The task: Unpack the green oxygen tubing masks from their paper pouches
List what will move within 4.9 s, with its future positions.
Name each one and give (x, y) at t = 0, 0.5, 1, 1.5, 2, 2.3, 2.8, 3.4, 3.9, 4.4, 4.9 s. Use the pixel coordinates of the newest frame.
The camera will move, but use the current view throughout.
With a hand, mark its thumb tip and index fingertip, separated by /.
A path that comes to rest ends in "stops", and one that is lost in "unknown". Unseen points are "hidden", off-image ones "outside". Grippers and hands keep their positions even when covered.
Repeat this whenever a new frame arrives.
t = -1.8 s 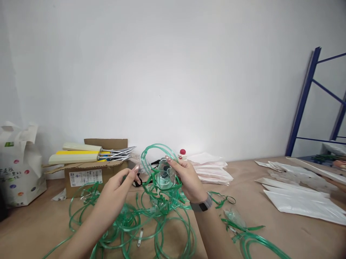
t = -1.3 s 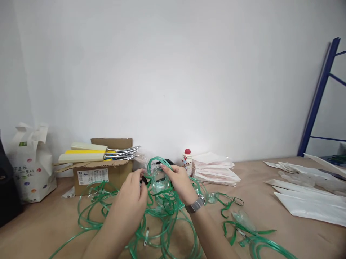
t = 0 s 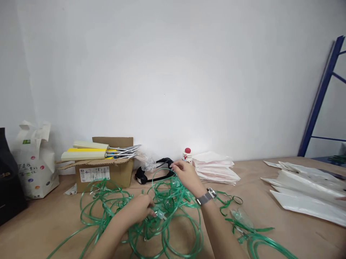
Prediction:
clear oxygen mask with green connector: (159, 213) (148, 184) (145, 168) (149, 172) (145, 187) (132, 182) (131, 168) (130, 167) (125, 165) (115, 159) (131, 162)
green elastic strap: (164, 207) (148, 197) (147, 179) (155, 182) (153, 186) (150, 186) (148, 191) (145, 194) (154, 211) (175, 175) (253, 144)
metal nose clip: hidden hidden (142, 163) (146, 168) hidden hidden hidden hidden hidden (109, 156) (123, 159)
left hand: (152, 219)/(153, 215) (142, 173)/(148, 172) (147, 166)/(145, 166) (149, 170)/(148, 173) (151, 175)/(151, 186) (131, 167)/(131, 171) (127, 159)/(131, 157) (122, 162)/(124, 157) (114, 160)/(115, 155) (112, 154)/(113, 153) (124, 160)/(126, 158)
right hand: (173, 164)/(170, 167) (151, 171)/(145, 177) (156, 172)/(157, 156) (164, 164)/(161, 176) (156, 177)/(154, 185) (161, 178)/(157, 184) (158, 172)/(156, 172) (143, 195)/(152, 209) (154, 207)/(171, 218) (175, 161)/(178, 173) (325, 118)/(299, 124)

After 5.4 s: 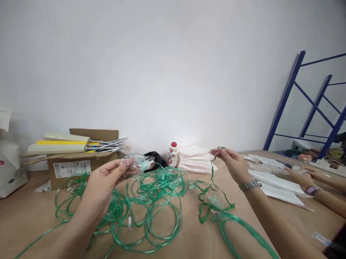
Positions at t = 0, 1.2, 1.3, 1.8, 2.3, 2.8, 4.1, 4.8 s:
clear oxygen mask with green connector: (135, 165) (133, 169) (134, 169) (135, 166) (136, 168) (131, 168) (126, 171) (127, 165)
green elastic strap: (213, 176) (190, 188) stops
metal nose clip: hidden hidden hidden hidden hidden hidden (118, 175) (202, 213)
left hand: (132, 161)/(131, 159) (129, 159)/(140, 170) (129, 159)/(141, 169) (131, 158)/(143, 165) (133, 160)/(143, 166) (128, 164)/(125, 180) (127, 162)/(123, 174) (124, 158)/(126, 164)
right hand: (221, 148)/(217, 155) (133, 174)/(131, 167) (133, 174)/(131, 169) (136, 172)/(132, 167) (137, 172)/(133, 169) (132, 172)/(127, 172) (125, 187)/(122, 191) (197, 198)/(199, 207)

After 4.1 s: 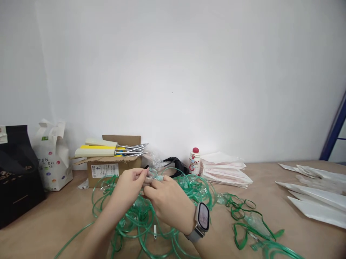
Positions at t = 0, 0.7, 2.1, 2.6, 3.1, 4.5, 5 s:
clear oxygen mask with green connector: (152, 178) (153, 174) (220, 205) stops
metal nose clip: (147, 183) (240, 239) hidden hidden hidden (236, 239) (236, 239)
coiled green oxygen tube: hidden (183, 196) (183, 196) (185, 180) (178, 177) (171, 187) (168, 178)
left hand: (155, 170)/(151, 182) (154, 167)/(154, 172) (165, 176)/(163, 168) (158, 169)/(157, 165) (159, 168)/(162, 177) (156, 181)/(161, 178) (154, 168)/(156, 172)
right hand: (152, 195)/(149, 199) (232, 218)/(236, 230) (199, 214)/(185, 193) (189, 157)/(183, 160) (194, 154)/(189, 154) (167, 179)/(155, 164) (187, 157)/(181, 157)

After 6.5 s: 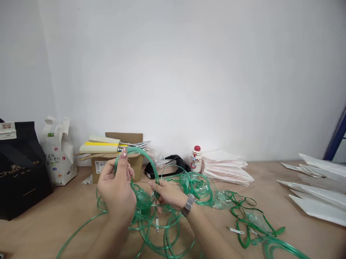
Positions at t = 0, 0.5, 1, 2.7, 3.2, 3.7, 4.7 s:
coiled green oxygen tube: (136, 175) (146, 157) (153, 164) (270, 236) stops
long green oxygen tube: (181, 234) (181, 234) (181, 234) (181, 234) (176, 187) (189, 178) (163, 196)
left hand: (126, 152)/(127, 166) (146, 162)/(151, 163) (141, 163)/(142, 163) (147, 164)/(141, 149) (153, 167)/(136, 144) (185, 205)/(186, 198) (159, 166)/(155, 180)
right hand: (148, 181)/(151, 191) (160, 166)/(155, 173) (170, 164)/(156, 173) (276, 229)/(280, 228) (184, 153)/(181, 161) (212, 141)/(203, 140) (168, 167)/(160, 158)

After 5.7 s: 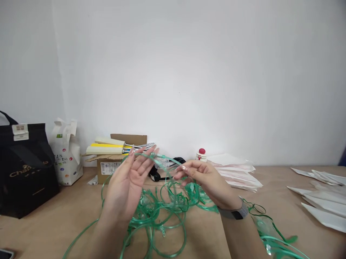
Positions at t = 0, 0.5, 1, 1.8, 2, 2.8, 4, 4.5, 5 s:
long green oxygen tube: (162, 191) (174, 199) (170, 195) (179, 192) (179, 188) (181, 189) (168, 197) (176, 206) (167, 191)
left hand: (136, 151)/(147, 148) (162, 167)/(162, 180) (167, 163)/(164, 173) (161, 173)/(153, 185) (150, 164)/(145, 177) (141, 158)/(142, 168) (143, 156)/(141, 167) (165, 180)/(165, 175) (147, 157)/(142, 174)
right hand: (183, 165)/(179, 170) (184, 174)/(180, 166) (177, 167)/(172, 155) (187, 161)/(188, 165) (212, 148)/(209, 153) (208, 151)/(212, 142) (169, 178)/(160, 175) (173, 178)/(168, 184) (181, 165)/(178, 180)

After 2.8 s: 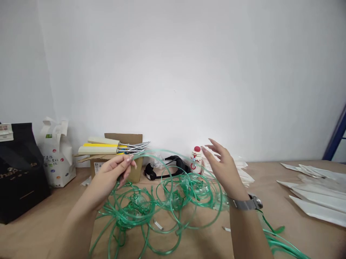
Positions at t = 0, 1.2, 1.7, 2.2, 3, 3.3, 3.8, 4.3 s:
long green oxygen tube: (173, 187) (159, 196) (167, 204) (157, 189) (154, 185) (155, 177) (167, 156) (128, 174)
left hand: (133, 157)/(135, 167) (136, 155)/(134, 167) (158, 179)/(158, 174) (140, 156)/(135, 173) (136, 154)/(135, 166) (137, 155)/(136, 163) (138, 157)/(139, 165) (108, 150)/(114, 155)
right hand: (201, 149)/(205, 140) (162, 176)/(154, 174) (167, 177)/(161, 183) (174, 163)/(171, 178) (169, 166)/(164, 176) (177, 159)/(178, 166) (201, 146)/(197, 152) (184, 160)/(178, 160)

